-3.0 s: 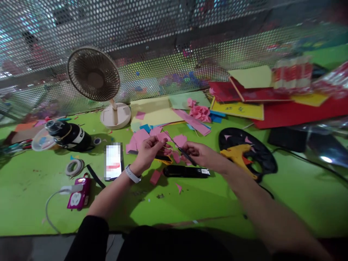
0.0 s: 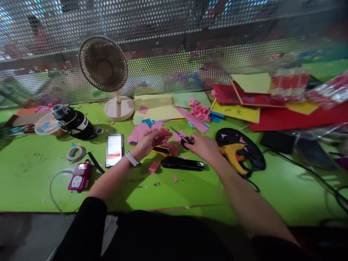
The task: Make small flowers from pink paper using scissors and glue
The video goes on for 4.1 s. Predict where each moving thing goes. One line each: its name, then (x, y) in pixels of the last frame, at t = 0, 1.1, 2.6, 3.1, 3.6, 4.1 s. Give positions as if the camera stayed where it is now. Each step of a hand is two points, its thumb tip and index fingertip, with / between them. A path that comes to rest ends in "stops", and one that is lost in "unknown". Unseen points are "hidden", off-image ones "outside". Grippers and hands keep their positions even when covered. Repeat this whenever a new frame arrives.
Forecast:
folded pink paper flower piece: (164, 134) (170, 138) (178, 144) stops
left hand: (163, 131)/(165, 132) (171, 139)/(168, 137) (176, 145)/(173, 142) (176, 144)/(175, 141) stops
right hand: (184, 143)/(189, 142) (182, 143)/(181, 142) (179, 145)/(177, 144) (178, 145)/(176, 141) (177, 143)/(176, 141) (176, 142)/(175, 140)

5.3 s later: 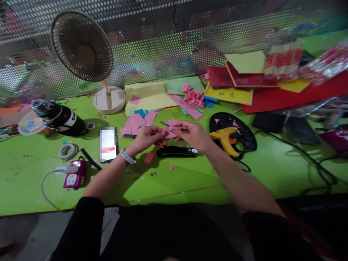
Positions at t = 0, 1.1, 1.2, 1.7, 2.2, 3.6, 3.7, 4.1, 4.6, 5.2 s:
folded pink paper flower piece: (170, 132) (160, 139) (158, 139) (158, 146) (158, 149) (160, 141) stops
left hand: (168, 134)/(167, 136) (155, 141)/(155, 140) (153, 140)/(153, 139) (155, 148)/(155, 149) (155, 151)/(154, 152) (155, 145)/(154, 144) stops
right hand: (169, 131)/(169, 129) (164, 142)/(162, 136) (164, 141)/(163, 135) (165, 139)/(163, 135) (164, 142)/(161, 138) (163, 141)/(160, 136) (163, 142)/(160, 136) stops

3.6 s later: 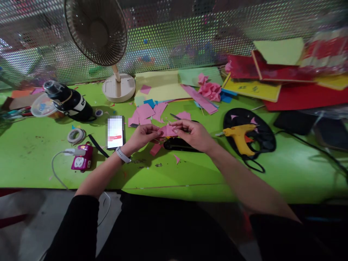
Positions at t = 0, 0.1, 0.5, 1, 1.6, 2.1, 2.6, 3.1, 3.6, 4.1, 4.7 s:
folded pink paper flower piece: (169, 131) (168, 131) (168, 132) (168, 131) (168, 130) (163, 133) (168, 145) stops
left hand: (163, 134)/(162, 134) (163, 134)/(162, 134) (164, 134)/(163, 134) (164, 134)/(162, 135) (162, 133)/(163, 132) (157, 134)/(159, 134) (164, 143)/(165, 146) (165, 143)/(162, 144) (166, 143)/(164, 145) stops
right hand: (172, 131)/(169, 127) (172, 132)/(169, 127) (171, 133)/(168, 126) (171, 133)/(168, 127) (170, 133)/(168, 127) (172, 132)/(169, 127) (172, 131)/(168, 127) (160, 127)/(158, 121) stops

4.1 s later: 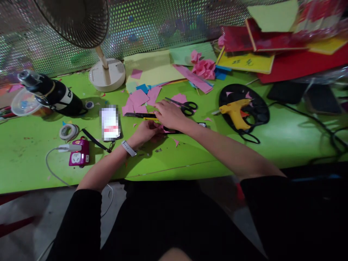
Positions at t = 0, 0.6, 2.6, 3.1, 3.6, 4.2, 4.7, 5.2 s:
folded pink paper flower piece: (164, 130) (163, 129) hidden hidden hidden (169, 85) stops
left hand: (164, 129)/(162, 131) (163, 129)/(162, 132) (191, 114)/(178, 120) (184, 103)/(183, 103) (163, 129)/(156, 130) (167, 84)/(162, 90) stops

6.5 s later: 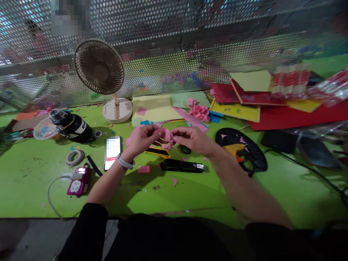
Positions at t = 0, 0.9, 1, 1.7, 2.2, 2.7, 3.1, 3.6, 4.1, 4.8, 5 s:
left hand: (165, 133)/(164, 134) (172, 148)/(169, 136) (172, 147)/(169, 136) (170, 146)/(170, 132) (164, 133)/(159, 118) (162, 136)/(166, 122) (162, 135)/(168, 128) stops
right hand: (171, 141)/(166, 139) (170, 142)/(163, 136) (169, 143)/(163, 138) (170, 141)/(170, 143) (165, 136)/(166, 137) (170, 134)/(168, 134) stops

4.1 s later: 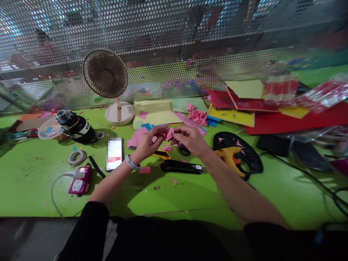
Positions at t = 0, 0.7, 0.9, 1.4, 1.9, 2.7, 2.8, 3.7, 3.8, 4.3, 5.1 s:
left hand: (163, 137)/(168, 129) (163, 136)/(167, 129) (161, 137)/(166, 128) (164, 137)/(159, 120) (163, 134)/(157, 118) (164, 135)/(157, 117) (164, 135)/(158, 119) (163, 134)/(162, 131) (164, 134)/(161, 125) (164, 136)/(160, 125) (161, 134)/(158, 123)
right hand: (171, 136)/(170, 136) (171, 136)/(170, 136) (170, 135)/(170, 135) (170, 136)/(170, 132) (172, 133)/(170, 127) (172, 135)/(168, 132) (172, 134)/(168, 132) (171, 134)/(168, 131) (171, 134)/(168, 132) (170, 136)/(164, 132) (179, 129)/(174, 124)

